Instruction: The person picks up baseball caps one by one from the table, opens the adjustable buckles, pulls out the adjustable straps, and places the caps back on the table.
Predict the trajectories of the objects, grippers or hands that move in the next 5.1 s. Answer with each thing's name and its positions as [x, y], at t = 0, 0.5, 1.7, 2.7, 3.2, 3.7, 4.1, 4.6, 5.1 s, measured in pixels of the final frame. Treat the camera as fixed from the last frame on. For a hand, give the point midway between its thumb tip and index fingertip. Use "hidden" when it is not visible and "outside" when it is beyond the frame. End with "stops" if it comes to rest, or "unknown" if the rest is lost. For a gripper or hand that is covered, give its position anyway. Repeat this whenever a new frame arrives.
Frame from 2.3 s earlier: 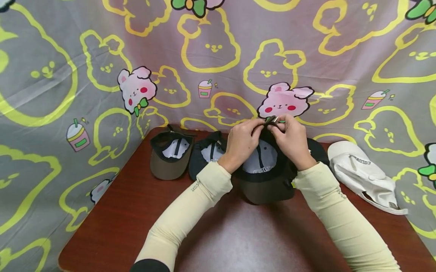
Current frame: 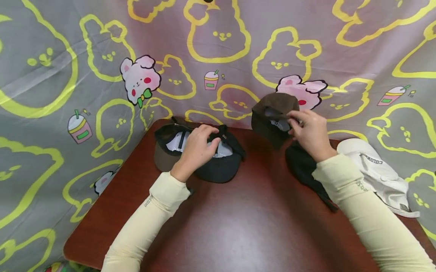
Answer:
brown baseball cap: [275, 119] [267, 152] [269, 158] [281, 155] stops
black baseball cap with white lettering: [219, 156] [219, 156] [223, 153] [226, 143] [222, 142] [226, 149] [229, 153] [222, 162] [226, 169]
left hand: [221, 134] [216, 147] [216, 136] [214, 113] [214, 113] [218, 121] [223, 124] [221, 124] [225, 120]
right hand: [289, 116] [289, 160] [287, 183] [281, 184] [278, 181] [266, 169] [235, 128] [224, 126] [224, 131]

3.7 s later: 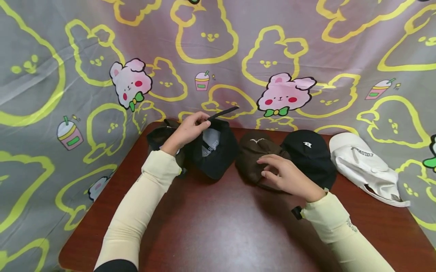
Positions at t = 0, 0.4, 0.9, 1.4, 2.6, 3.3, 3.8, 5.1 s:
black baseball cap with white lettering: [213, 149] [212, 151] [211, 158] [214, 164] [217, 163] [219, 161] [219, 162] [222, 166]
left hand: [210, 122] [214, 124] [212, 124] [216, 120] [214, 130] [218, 124] [217, 126] [222, 127]
right hand: [259, 167] [226, 127] [216, 126] [215, 131] [227, 126] [223, 130] [223, 131] [226, 132]

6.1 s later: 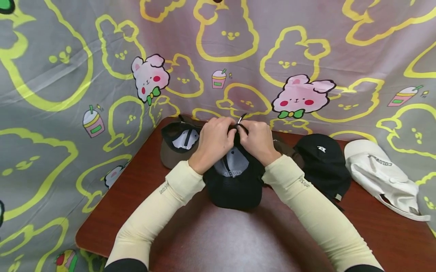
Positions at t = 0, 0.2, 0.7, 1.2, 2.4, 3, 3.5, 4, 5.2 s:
black baseball cap with white lettering: [234, 168] [235, 168] [240, 167] [242, 163] [241, 159] [245, 159] [275, 151] hidden [240, 144]
left hand: [235, 127] [235, 125] [237, 121] [238, 122] [242, 118] [251, 126] [248, 124] unknown
right hand: [239, 129] [239, 128] [240, 126] [244, 123] [247, 122] [257, 128] [298, 148] [320, 159] [317, 170]

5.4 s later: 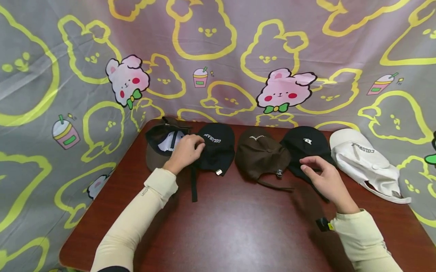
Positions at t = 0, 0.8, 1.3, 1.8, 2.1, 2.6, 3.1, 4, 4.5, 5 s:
olive-brown baseball cap: [163, 145] [173, 144] [163, 151] [171, 128] [199, 145] [244, 157] [242, 157] [240, 156] [238, 159] [237, 159]
left hand: [203, 144] [169, 126] [156, 120] [167, 104] [198, 103] [245, 115] [250, 108] [250, 93] [245, 113] [248, 110]
right hand: [302, 164] [298, 166] [298, 167] [296, 158] [273, 142] [249, 114] [254, 111] [248, 112] [250, 115] [252, 114]

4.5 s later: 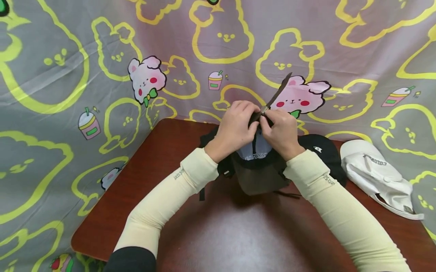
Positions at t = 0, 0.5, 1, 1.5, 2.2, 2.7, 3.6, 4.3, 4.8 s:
right hand: [263, 118] [265, 118] [267, 117] [264, 115] [264, 120] [265, 118] [263, 116] [268, 113] [268, 111]

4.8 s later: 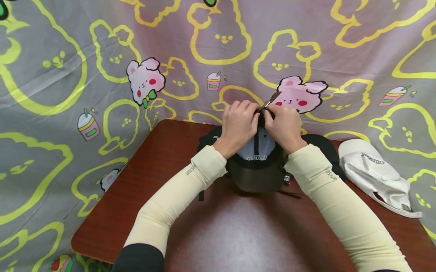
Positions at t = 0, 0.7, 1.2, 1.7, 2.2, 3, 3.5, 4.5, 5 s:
olive-brown baseball cap: [256, 153] [255, 154] [254, 154] [253, 156] [253, 158] [255, 160] [254, 159] [251, 157] [232, 151]
left hand: [258, 109] [259, 108] [257, 111] [258, 111] [259, 114] [258, 118] [250, 112] [261, 118] [237, 109]
right hand: [266, 111] [263, 114] [267, 114] [263, 115] [262, 120] [268, 118] [264, 117] [265, 120] [280, 126]

